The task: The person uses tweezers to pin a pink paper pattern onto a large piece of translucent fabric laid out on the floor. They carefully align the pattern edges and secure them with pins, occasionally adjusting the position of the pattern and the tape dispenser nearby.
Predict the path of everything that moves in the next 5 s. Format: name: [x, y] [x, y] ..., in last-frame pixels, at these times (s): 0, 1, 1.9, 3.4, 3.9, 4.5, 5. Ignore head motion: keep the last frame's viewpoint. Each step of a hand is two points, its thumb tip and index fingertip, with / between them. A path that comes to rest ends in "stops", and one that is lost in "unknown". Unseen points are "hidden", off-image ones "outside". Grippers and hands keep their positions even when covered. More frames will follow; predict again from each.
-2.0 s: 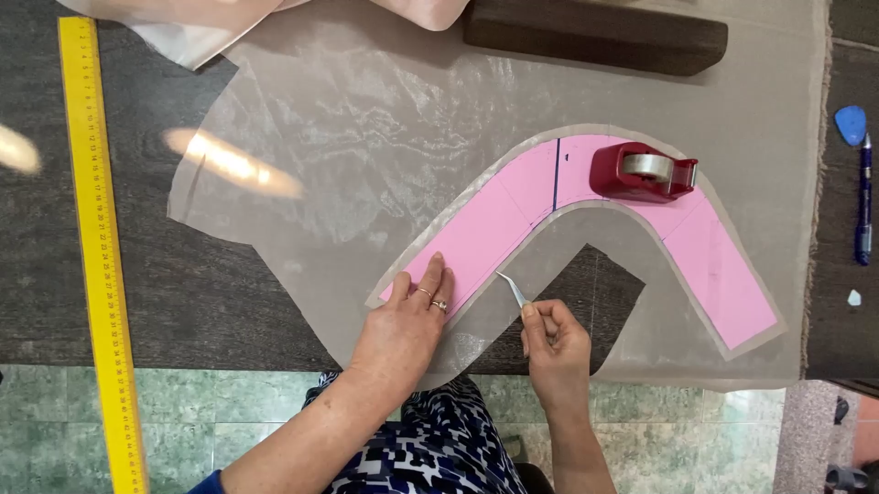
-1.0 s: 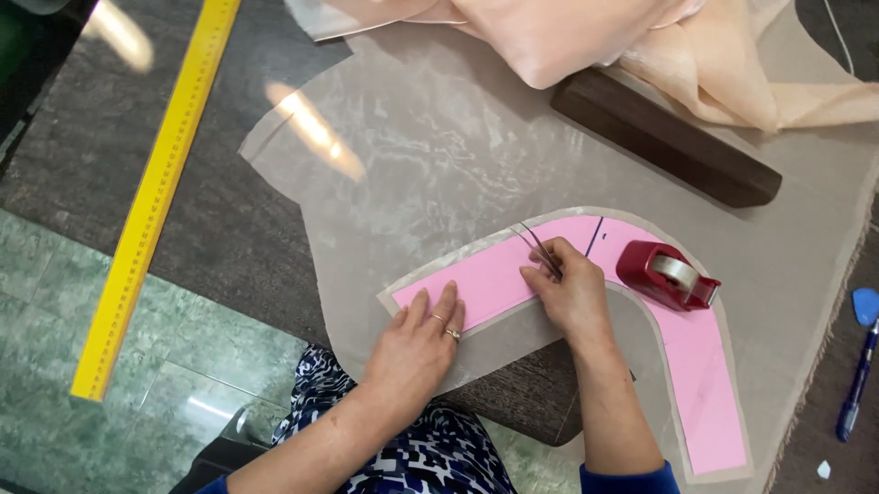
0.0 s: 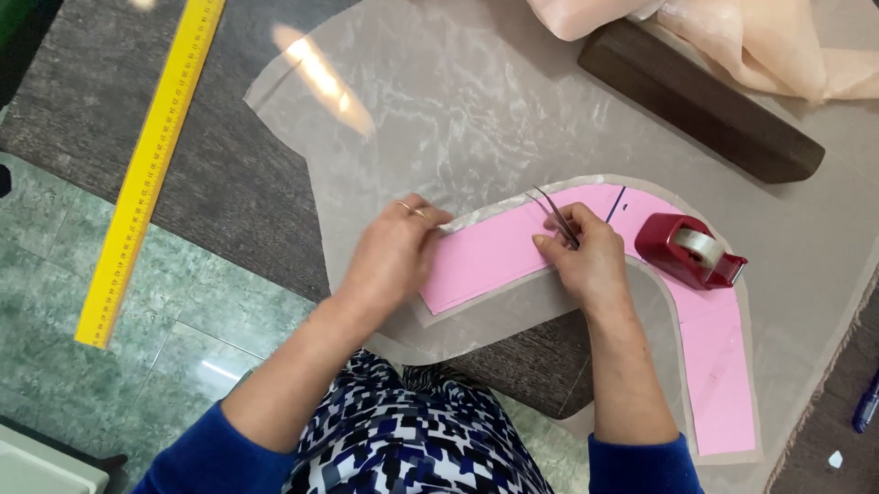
curved metal tweezers: [559, 220] [564, 220] [716, 295] [753, 418] [757, 483] outside [815, 482]
left hand: [434, 234]/[447, 223] [509, 280]/[526, 262] [478, 277]/[529, 235] [568, 255]/[604, 249] [565, 250]/[590, 247] [566, 244]/[591, 243] [588, 260]/[607, 254]
right hand: [538, 243]/[545, 228] [543, 240]/[551, 220] [699, 297]/[691, 290] [749, 425]/[733, 412] outside/[729, 475] outside outside/[805, 490]

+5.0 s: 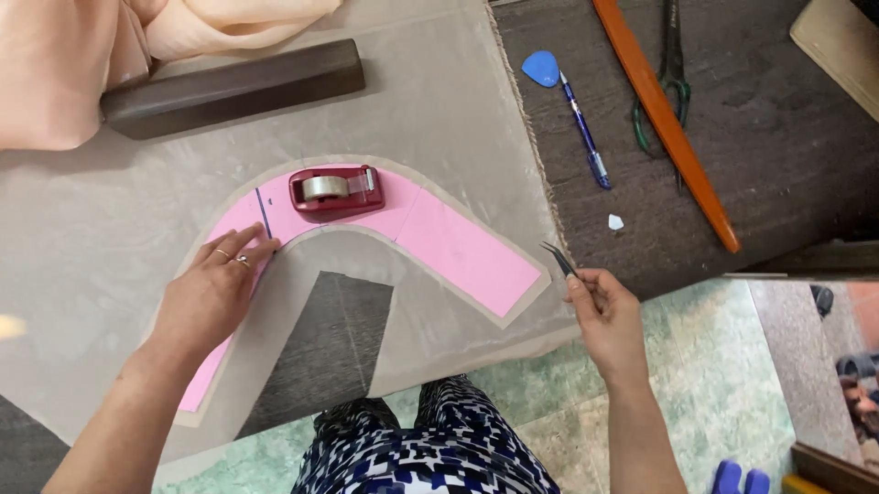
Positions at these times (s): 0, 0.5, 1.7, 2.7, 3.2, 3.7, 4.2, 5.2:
curved metal tweezers: [566, 268] [557, 235] [490, 223] [432, 209] [442, 207] [372, 202] [276, 238] [320, 212]
left hand: [251, 271]/[273, 249] [253, 274]/[269, 252] [240, 286]/[237, 256] [314, 383]/[304, 339] [294, 370]/[283, 334] [256, 350]/[238, 306] [247, 362]/[216, 323] [237, 372]/[216, 330]
right hand: [574, 281]/[569, 279] [567, 247]/[561, 245] [497, 234]/[492, 242] [440, 219]/[442, 226] [450, 218]/[450, 225] [385, 212]/[384, 220] [293, 245]/[297, 255] [329, 221]/[328, 219]

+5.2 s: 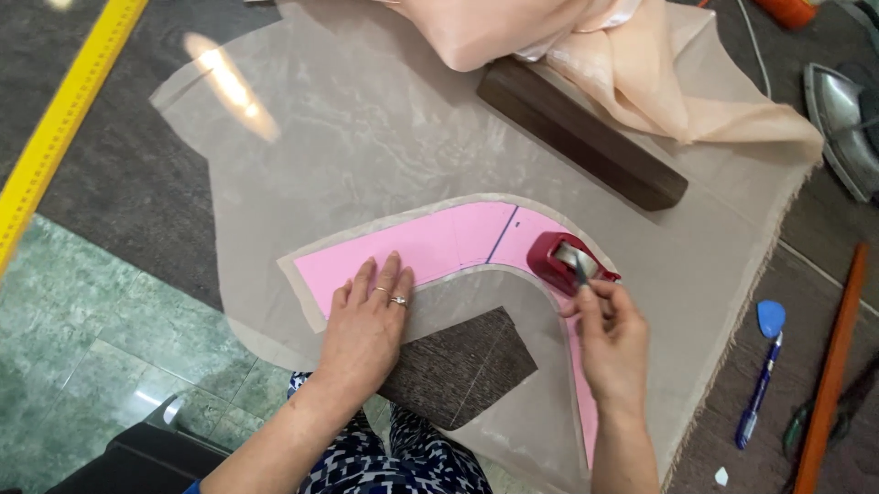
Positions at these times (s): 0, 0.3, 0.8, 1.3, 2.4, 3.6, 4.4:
curved metal tweezers: [581, 277] [655, 310] [640, 289] [621, 303] [608, 295] hidden [144, 188]
left hand: [390, 314]/[405, 269] [403, 300]/[407, 271] [394, 279]/[400, 270] [412, 254]/[413, 247] [447, 222]/[439, 210] [340, 214]/[339, 202] [134, 175]/[134, 165]
right hand: [583, 291]/[579, 287] [659, 326]/[650, 328] [638, 297]/[636, 290] [581, 301]/[620, 255] [575, 298]/[604, 255] [428, 241]/[424, 223] [158, 205]/[188, 155]

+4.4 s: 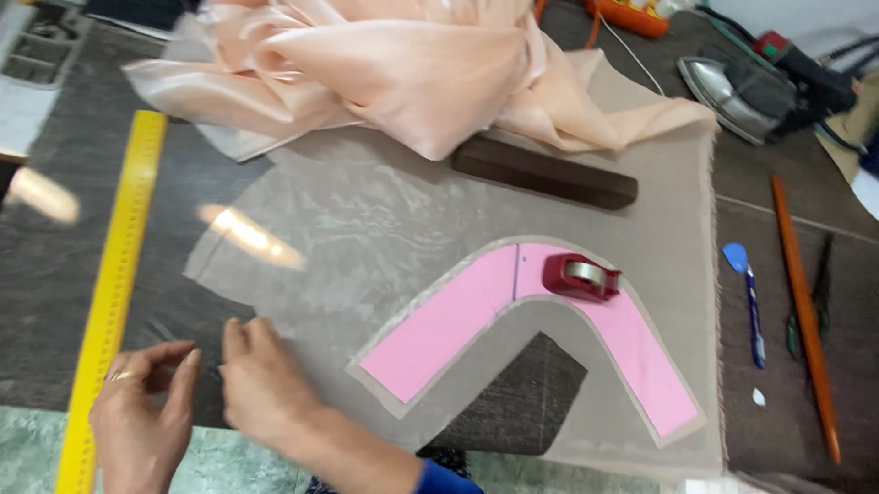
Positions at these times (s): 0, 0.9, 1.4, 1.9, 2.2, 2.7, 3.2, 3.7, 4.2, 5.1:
strip of clear adhesive tape: hidden hidden hidden hidden [622, 280] [627, 289] [641, 277] [741, 297] [735, 347] [694, 365]
left hand: [191, 359]/[187, 350] [568, 282]/[580, 261] [590, 272]/[591, 268] [594, 275]/[594, 272] [590, 272]/[591, 273] [580, 289]/[595, 269] [592, 285]/[610, 270] [584, 299]/[594, 256] [685, 289]/[689, 339] [675, 359]/[670, 366]
right hand: [222, 376]/[231, 321] [622, 269]/[610, 267] [598, 280]/[602, 280] [604, 282]/[609, 283] [625, 284]/[631, 289] [645, 294]/[659, 302] [647, 271]/[669, 281] [749, 291]/[736, 322] [762, 341]/[737, 379] [737, 363]/[728, 404]

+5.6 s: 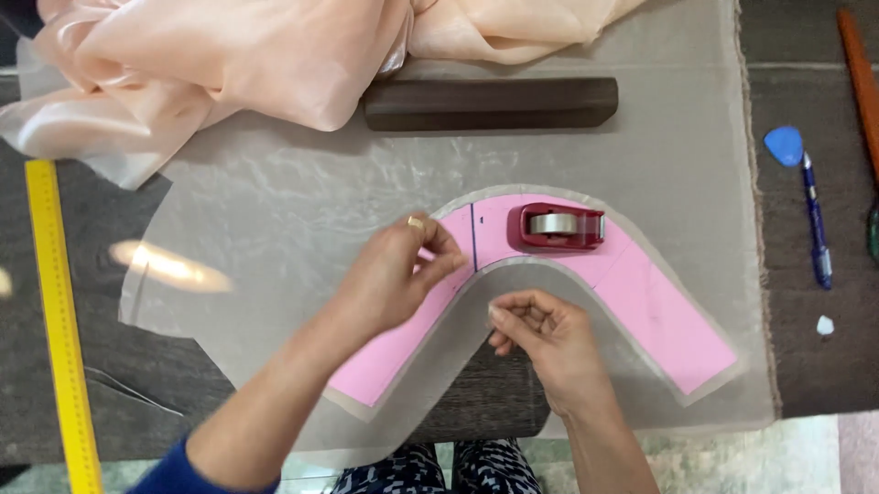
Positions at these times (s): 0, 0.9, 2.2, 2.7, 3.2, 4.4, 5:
strip of clear adhesive tape: [477, 285] [468, 246] [471, 241] stops
left hand: [463, 258]/[451, 262] [458, 219]/[453, 218] [463, 216]/[461, 213] stops
right hand: [492, 313]/[489, 308] [470, 279]/[475, 275] [474, 264]/[490, 275] [475, 258]/[491, 272] [474, 260]/[488, 271] [476, 255]/[490, 269] [478, 254]/[492, 270]

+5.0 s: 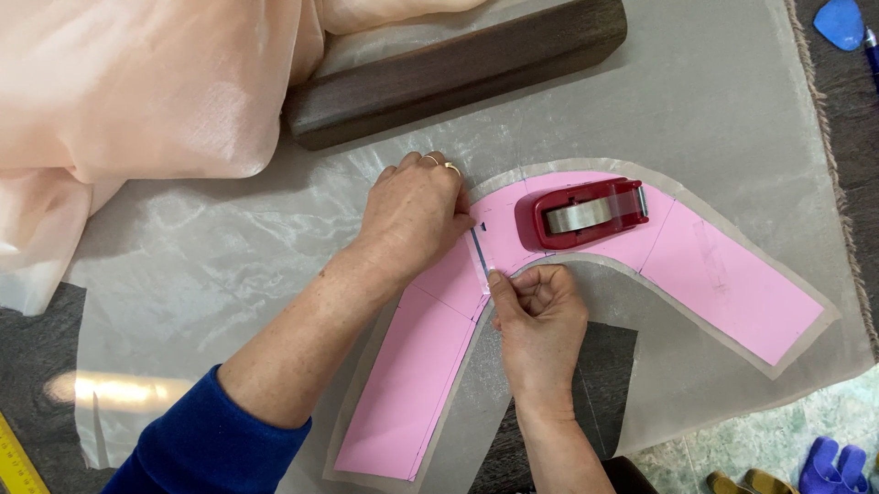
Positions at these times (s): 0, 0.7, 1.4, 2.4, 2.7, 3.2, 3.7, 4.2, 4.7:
left hand: [459, 219]/[456, 216] [463, 223]/[456, 216] [465, 224]/[456, 214] [470, 225]/[454, 191] [458, 214]/[459, 222] [466, 229]/[461, 214] [475, 264]/[484, 257] [482, 263]/[487, 252] [498, 272]/[489, 243]
right hand: [494, 270]/[517, 288] [489, 273]/[500, 279] [489, 277]/[490, 254] [490, 275]/[489, 256] [489, 276]/[489, 255] [490, 285]/[488, 260] [501, 279]/[493, 254] [525, 291]/[510, 268] [565, 317]/[554, 303]

